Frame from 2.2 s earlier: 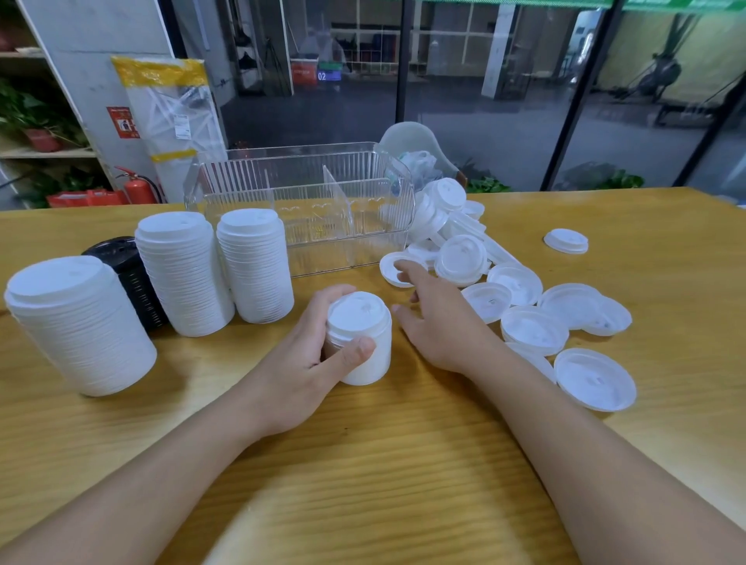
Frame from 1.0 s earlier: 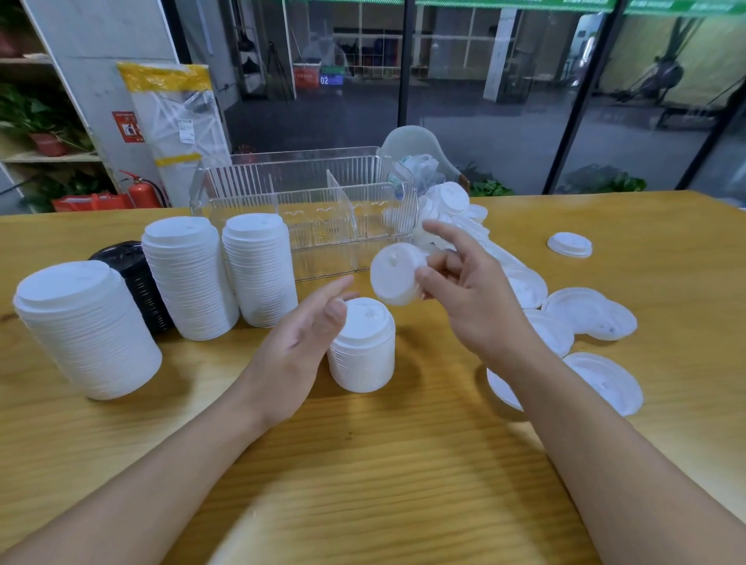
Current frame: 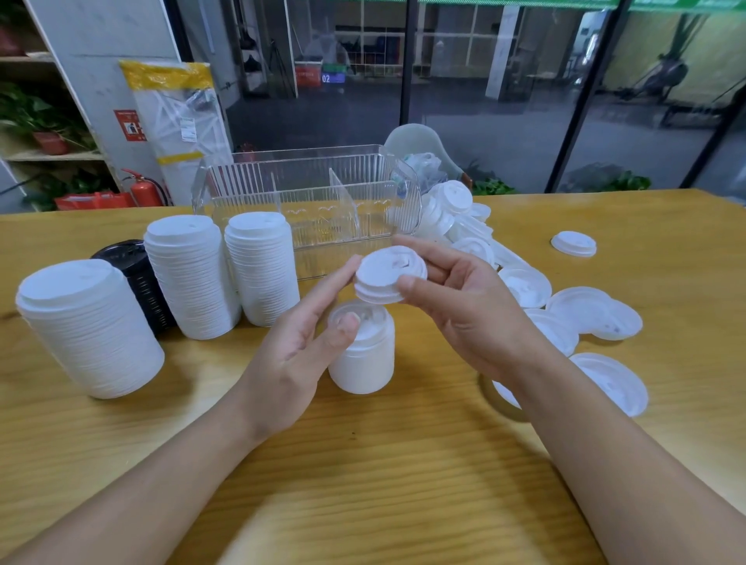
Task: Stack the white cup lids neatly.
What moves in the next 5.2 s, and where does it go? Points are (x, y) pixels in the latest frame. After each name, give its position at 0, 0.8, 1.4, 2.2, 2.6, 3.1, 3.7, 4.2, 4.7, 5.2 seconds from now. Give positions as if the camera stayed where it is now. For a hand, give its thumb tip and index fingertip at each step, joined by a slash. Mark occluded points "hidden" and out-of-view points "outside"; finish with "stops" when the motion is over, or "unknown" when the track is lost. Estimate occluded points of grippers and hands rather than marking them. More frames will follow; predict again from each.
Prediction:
short stack of white cup lids: (362, 348) (361, 349) (362, 348) (438, 321) (445, 317) (450, 336) (454, 341) stops
white cup lid: (390, 274) (359, 319) (358, 320) (431, 295) (436, 293) (445, 310) (448, 315) hidden hidden hidden
white cup lid: (500, 304) (500, 304) (500, 304) (495, 306) (493, 304) (505, 281) (505, 285) (487, 292) (471, 311) (472, 312)
left hand: (359, 321)/(362, 269) (391, 370)/(341, 259) (381, 364)/(363, 282) (453, 334)/(440, 275) (467, 323)/(439, 268) (459, 337)/(454, 294) (459, 342)/(460, 297) (470, 354)/(443, 298) (462, 364)/(441, 299) (464, 344)/(452, 298)
right hand: (403, 283)/(396, 247) (379, 330)/(368, 294) (375, 332)/(368, 285) (509, 311)/(503, 317) (484, 331)/(486, 324) (530, 261)/(529, 257) (484, 311)/(485, 253) (479, 315)/(476, 278) (461, 333)/(453, 289) (504, 332)/(499, 299)

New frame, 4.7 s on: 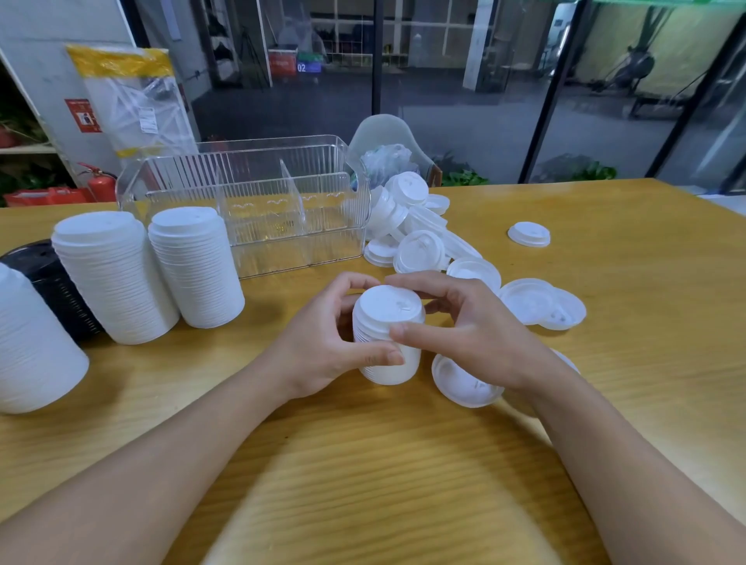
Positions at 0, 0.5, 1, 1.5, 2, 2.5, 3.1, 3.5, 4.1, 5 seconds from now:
white cup lid: (466, 381) (466, 381) (458, 355) (451, 348) (463, 337) (395, 308) (390, 307) stops
white cup lid: (564, 362) (564, 362) (564, 362) (564, 362) (564, 362) (564, 362) (564, 362) (564, 362) (576, 418) (510, 409)
left hand: (398, 361)/(382, 294) (398, 340)/(391, 294) (398, 346)/(395, 300) (396, 350)/(393, 302) (398, 353)/(395, 302) (393, 364)/(400, 311) (389, 363)/(395, 313) (393, 359)/(388, 290) (414, 360)/(392, 280) (413, 357)/(396, 286)
right hand: (396, 329)/(389, 284) (438, 327)/(434, 294) (455, 378)/(460, 377) (447, 338)/(449, 318) (436, 363)/(464, 293) (370, 325)/(408, 247) (365, 327)/(386, 257) (378, 352)/(416, 264) (519, 406)/(549, 356) (491, 371)/(498, 349)

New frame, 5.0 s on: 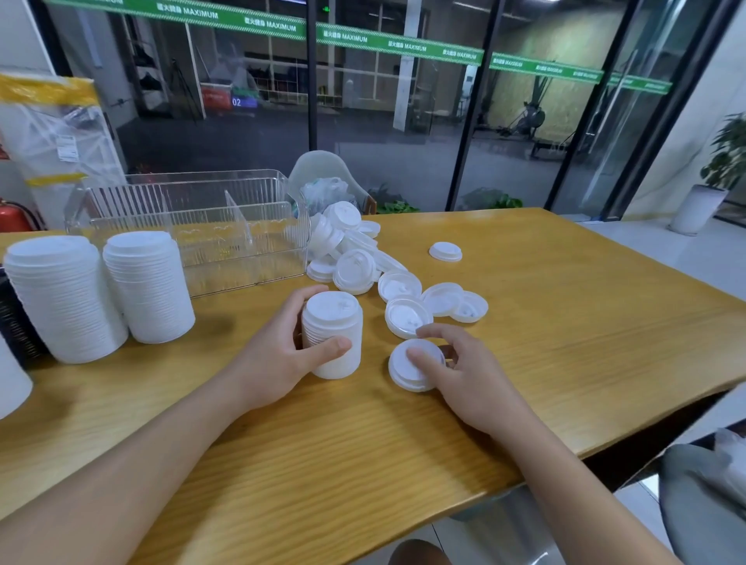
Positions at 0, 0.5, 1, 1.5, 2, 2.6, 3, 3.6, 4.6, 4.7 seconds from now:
short stack of white cup lids: (333, 335) (334, 335) (332, 337) (332, 333) (332, 333) (333, 333) (342, 345) (346, 356) (356, 349) (354, 348)
white cup lid: (416, 363) (399, 316) (331, 307) (330, 308) (331, 307) (331, 306) (342, 318) (346, 328) hidden hidden
white cup lid: (408, 317) (408, 317) (408, 317) (408, 317) (402, 316) (386, 324) (395, 315) (391, 314) (356, 311) (354, 317)
left hand: (348, 343)/(334, 290) (347, 335)/(339, 294) (346, 339)/(339, 304) (345, 338)/(334, 295) (343, 337)/(336, 296) (345, 337)/(337, 296) (349, 352)/(349, 308) (348, 365)/(356, 317) (362, 357)/(353, 322) (361, 355)/(353, 321)
right hand: (410, 350)/(416, 335) (398, 327)/(408, 299) (332, 314)/(334, 284) (388, 317)/(394, 293) (400, 332)/(405, 330) (382, 335)/(395, 335) (415, 301)/(412, 292) (378, 340)/(394, 292) (378, 300)/(365, 294) (370, 308)/(356, 298)

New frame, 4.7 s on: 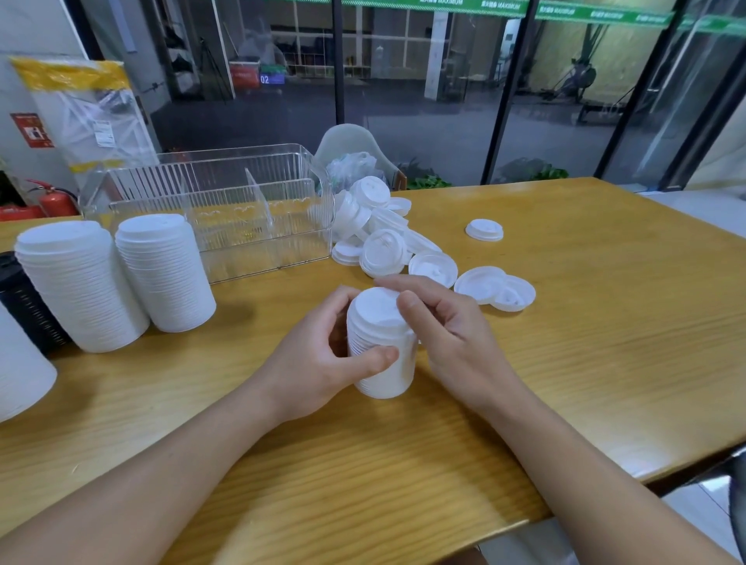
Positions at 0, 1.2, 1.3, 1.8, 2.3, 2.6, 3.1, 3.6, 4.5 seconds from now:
short stack of white cup lids: (382, 344) (371, 338) (371, 338) (369, 338) (368, 337) (368, 337) (380, 340) (381, 337) (371, 333)
white cup lid: (381, 310) (370, 306) (370, 306) (368, 304) (367, 305) (367, 304) hidden hidden hidden
white cup lid: (422, 333) (427, 319) (427, 312) (419, 319) (417, 321) (429, 293) (380, 302) (381, 304) (371, 301)
white cup lid: (480, 284) (480, 284) (480, 284) (480, 284) (480, 284) (480, 284) (480, 284) (480, 284) (458, 297)
left hand: (390, 353)/(381, 313) (386, 326)/(376, 282) (385, 326)/(375, 281) (380, 326)/(372, 280) (380, 327)/(373, 281) (385, 341)/(372, 288) (395, 345)/(383, 299) (400, 347)/(381, 297) (389, 344)/(373, 276)
right hand: (400, 299)/(384, 287) (417, 327)/(423, 322) (435, 312)/(427, 304) (426, 334)/(425, 287) (403, 348)/(420, 293) (421, 313)/(439, 278) (389, 320)/(387, 287) (393, 320)/(394, 278) (469, 320)/(468, 292)

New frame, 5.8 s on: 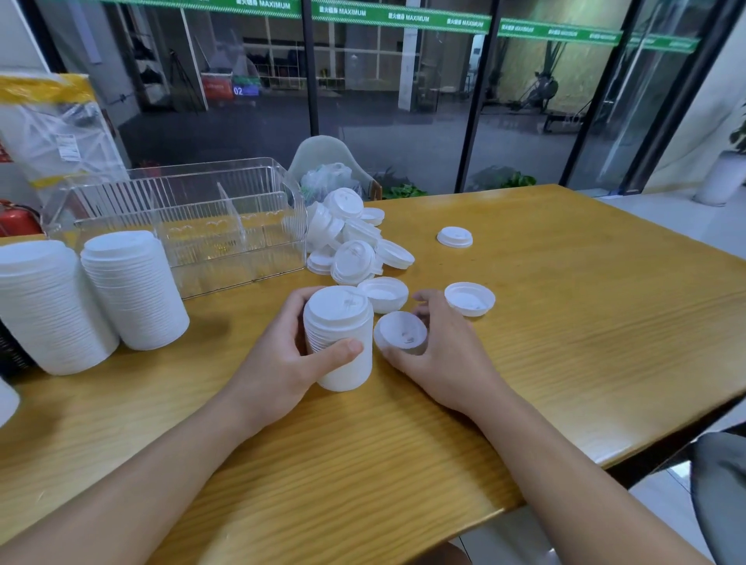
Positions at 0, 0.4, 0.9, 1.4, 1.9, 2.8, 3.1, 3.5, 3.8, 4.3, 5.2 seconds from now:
short stack of white cup lids: (340, 339) (351, 343) (359, 345) (344, 337) (336, 336) (336, 334) (334, 332) (336, 330) (332, 327) (317, 317) (318, 318)
white cup lid: (401, 333) (386, 285) (358, 310) (342, 302) (333, 302) (333, 300) (330, 298) hidden hidden hidden hidden
white cup lid: (469, 298) (469, 298) (469, 298) (457, 300) (441, 303) (413, 326) (392, 283) (317, 289) (310, 287) (301, 273) (312, 275)
left hand: (358, 346)/(339, 297) (367, 352)/(352, 302) (373, 354)/(361, 306) (364, 347)/(338, 270) (353, 345)/(338, 283) (353, 333)/(322, 267) (347, 322)/(331, 280) (345, 327)/(334, 290) (342, 327)/(329, 289) (329, 313)/(310, 277) (331, 313)/(316, 278)
right hand: (382, 348)/(413, 297) (387, 310)/(415, 268) (384, 327)/(370, 273) (443, 313)/(449, 282) (451, 303)/(443, 296) (398, 338)/(417, 312) (398, 294)/(407, 276) (338, 306)/(341, 271) (333, 306)/(335, 270) (374, 309)/(378, 290) (405, 278)/(409, 269)

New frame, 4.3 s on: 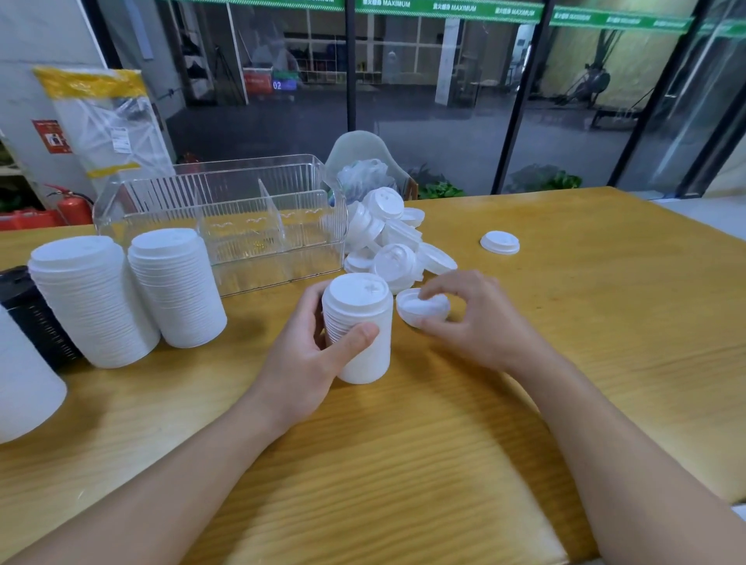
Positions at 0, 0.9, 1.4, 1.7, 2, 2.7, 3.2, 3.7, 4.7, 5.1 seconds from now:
white cup lid: (422, 306) (424, 305) (423, 302) (414, 302) (414, 300) (370, 289) (367, 295) (359, 294) (364, 299) (366, 298)
white cup lid: hidden hidden (415, 318) (415, 318) (415, 318) (415, 318) (415, 318) (411, 315) (431, 311) (418, 267)
left hand: (373, 326)/(353, 285) (374, 327)/(358, 286) (373, 328)/(356, 285) (373, 327)/(357, 285) (376, 329)/(360, 285) (372, 324)/(363, 284) (378, 332)/(367, 287) (362, 321)/(333, 259) (380, 331)/(360, 281) (382, 328)/(365, 285)
right hand: (416, 321)/(421, 301) (450, 289)/(454, 279) (419, 316)/(439, 275) (419, 309)/(436, 274) (410, 303)/(428, 276) (377, 312)/(382, 271) (378, 307)/(376, 278) (416, 337)/(405, 308) (406, 324)/(428, 289) (417, 284)/(417, 257)

